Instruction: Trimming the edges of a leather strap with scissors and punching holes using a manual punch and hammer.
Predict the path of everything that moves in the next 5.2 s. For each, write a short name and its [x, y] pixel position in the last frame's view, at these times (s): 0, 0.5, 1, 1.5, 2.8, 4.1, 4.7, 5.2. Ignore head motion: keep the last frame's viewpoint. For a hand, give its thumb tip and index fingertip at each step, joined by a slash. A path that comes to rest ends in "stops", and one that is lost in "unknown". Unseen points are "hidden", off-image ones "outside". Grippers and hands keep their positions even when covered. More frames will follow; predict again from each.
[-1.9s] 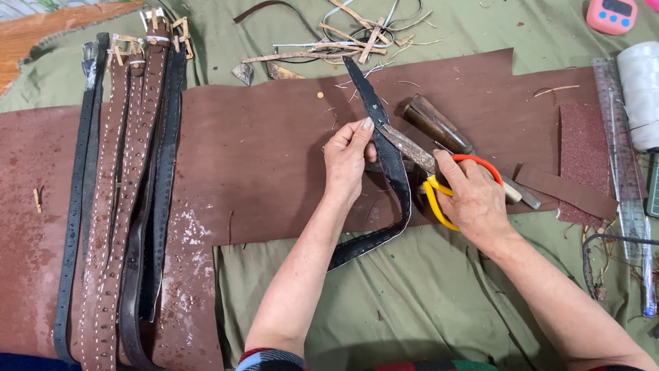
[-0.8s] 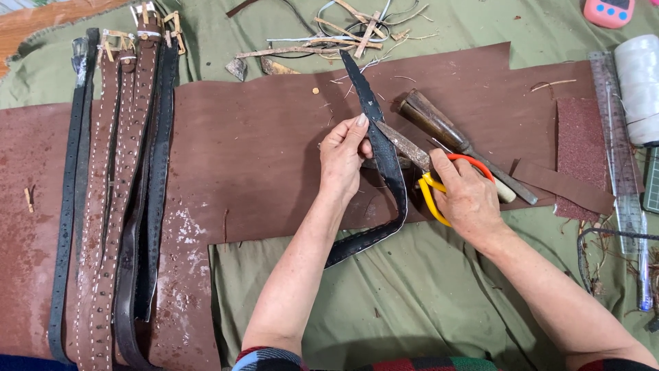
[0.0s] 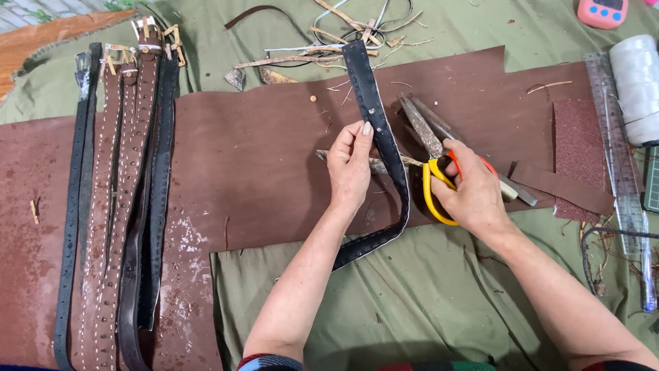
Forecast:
black leather strap: [402, 185] [406, 186] [396, 186] [395, 186] [399, 186] [402, 186] [386, 185] [368, 191]
scissors with red and yellow handles: [437, 154] [429, 157] [451, 150] [423, 176] [424, 179] [427, 180] [447, 172] [454, 174]
left hand: [369, 126]/[376, 124] [391, 135]/[389, 128] [374, 129]/[369, 119] [368, 127]/[364, 115] [379, 129]/[376, 117] [383, 130]/[380, 117] [376, 129]/[377, 112] [382, 139]/[391, 120]
right hand: [432, 184]/[445, 146] [431, 188]/[438, 148] [449, 172]/[436, 153] [445, 182]/[414, 191] [418, 204]/[425, 180] [421, 199]/[424, 186] [459, 187]/[434, 188] [467, 183]/[446, 196]

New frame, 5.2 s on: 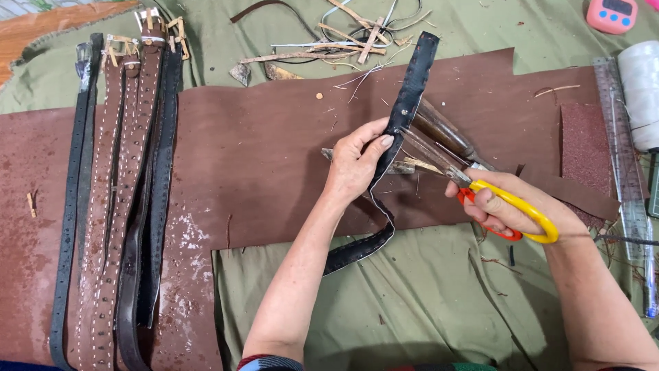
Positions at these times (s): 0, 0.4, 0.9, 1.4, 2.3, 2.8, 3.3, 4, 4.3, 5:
black leather strap: [371, 192] [368, 191] [364, 193] [355, 195] [349, 195] [349, 195] [357, 193] [389, 187] [397, 185] [405, 186]
scissors with red and yellow handles: [458, 177] [458, 179] [458, 180] [455, 183] [452, 186] [449, 186] [443, 184] [424, 189] [430, 178] [432, 177]
left hand: [386, 139]/[396, 121] [383, 139]/[392, 119] [382, 142]/[392, 121] [379, 148]/[395, 133] [379, 155]/[395, 143] [377, 155]/[394, 144] [375, 139]/[378, 126] [370, 125]/[366, 118] [378, 129]/[376, 123] [387, 132]/[384, 127]
right hand: [472, 187]/[449, 198] [469, 189]/[450, 200] [473, 188]/[449, 200] [469, 193]/[446, 204] [461, 202]/[449, 210] [455, 198]/[444, 208] [451, 201]/[456, 216] [414, 218]/[428, 180] [420, 205]/[437, 169] [423, 201]/[437, 168]

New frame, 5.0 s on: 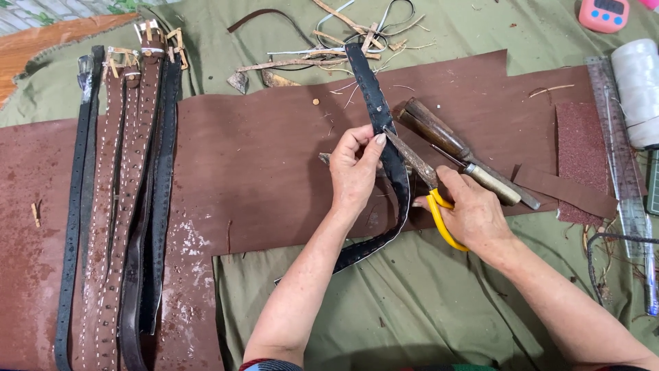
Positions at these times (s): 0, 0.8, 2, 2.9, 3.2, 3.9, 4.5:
black leather strap: [402, 189] [398, 188] [393, 187] [397, 188] [396, 190] [376, 193] [385, 186]
scissors with red and yellow handles: [429, 178] [433, 181] [430, 184] [432, 179] [433, 178] [431, 180] [419, 190]
left hand: [382, 135]/[380, 130] [379, 132]/[376, 127] [375, 130]/[374, 126] [382, 132]/[380, 126] [380, 132]/[380, 127] [342, 127]/[343, 126] [369, 127]/[360, 122]
right hand: [421, 203]/[434, 170] [421, 206]/[428, 180] [417, 207]/[433, 180] [420, 202]/[440, 175] [423, 204]/[442, 175] [436, 209]/[433, 167] [430, 205]/[433, 180]

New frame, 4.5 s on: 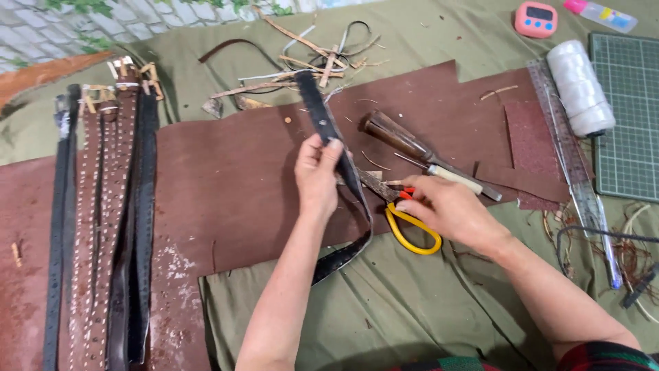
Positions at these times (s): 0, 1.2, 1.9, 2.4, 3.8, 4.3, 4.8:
black leather strap: [358, 194] [350, 223] [351, 202] [344, 205] [344, 198] [344, 195] [340, 203]
scissors with red and yellow handles: [389, 195] [404, 213] [392, 191] [392, 183] [411, 210] [415, 210] [417, 217]
left hand: [338, 141]/[329, 137] [344, 232]/[347, 217] [359, 183]/[357, 165] [350, 181]/[346, 162] [353, 187]/[352, 163] [354, 187]/[352, 163] [348, 182]/[345, 162]
right hand: [401, 207]/[401, 184] [418, 187]/[421, 186] [409, 220]/[408, 195] [412, 213]/[408, 182] [436, 225]/[414, 233] [429, 225]/[414, 226] [457, 185]/[459, 162]

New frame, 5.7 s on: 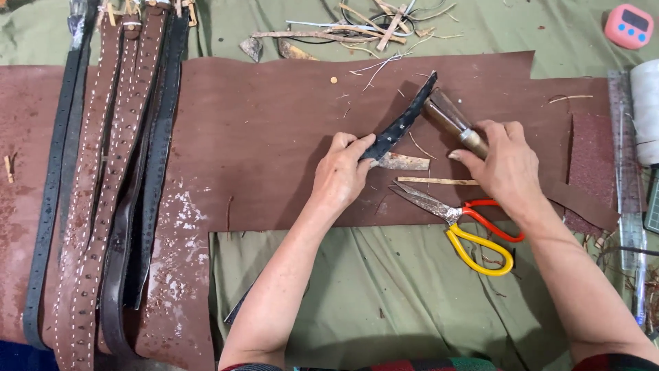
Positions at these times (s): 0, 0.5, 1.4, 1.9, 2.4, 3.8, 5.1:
black leather strap: [369, 155] [376, 159] [375, 161] [373, 162] [371, 162] [373, 169] [377, 162]
awl with pale wooden handle: [472, 140] [503, 127] [457, 139] [452, 112] [446, 115] [388, 141] [393, 137]
chisel with dark wooden handle: [460, 128] [485, 117] [493, 137] [493, 137] [493, 137] [493, 137] [459, 100]
left hand: [369, 162]/[371, 138] [375, 166]/[380, 141] [380, 174]/[375, 151] [380, 174]/[375, 150] [378, 173]/[374, 151] [387, 152]/[388, 130] [406, 150]/[402, 135]
right hand: [455, 156]/[479, 127] [489, 136]/[506, 117] [425, 156]/[430, 144] [423, 115]/[425, 118] [416, 119]/[416, 125] [374, 159]/[394, 147] [484, 139]/[483, 113]

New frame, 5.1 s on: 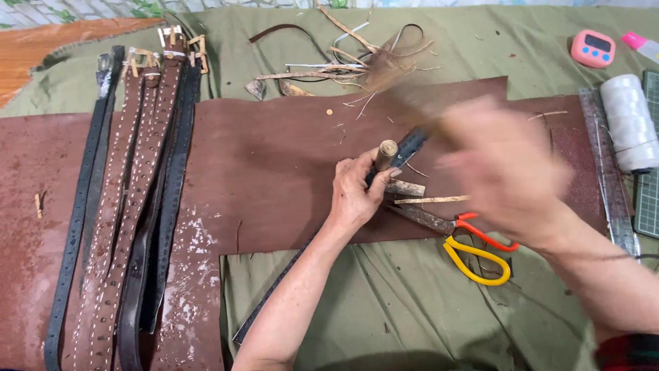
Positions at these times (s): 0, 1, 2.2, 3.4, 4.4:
black leather strap: [371, 179] [365, 178] [363, 193] stops
awl with pale wooden handle: [384, 157] [378, 156] [434, 170] [436, 176] [434, 177]
chisel with dark wooden handle: [432, 122] [483, 133] [472, 149] stops
left hand: [396, 167]/[391, 155] [392, 169]/[384, 160] [369, 186]/[376, 172] stops
right hand: [455, 152]/[451, 131] [472, 143]/[484, 114] [437, 181]/[439, 160] [438, 187]/[445, 172] [436, 188]/[443, 172]

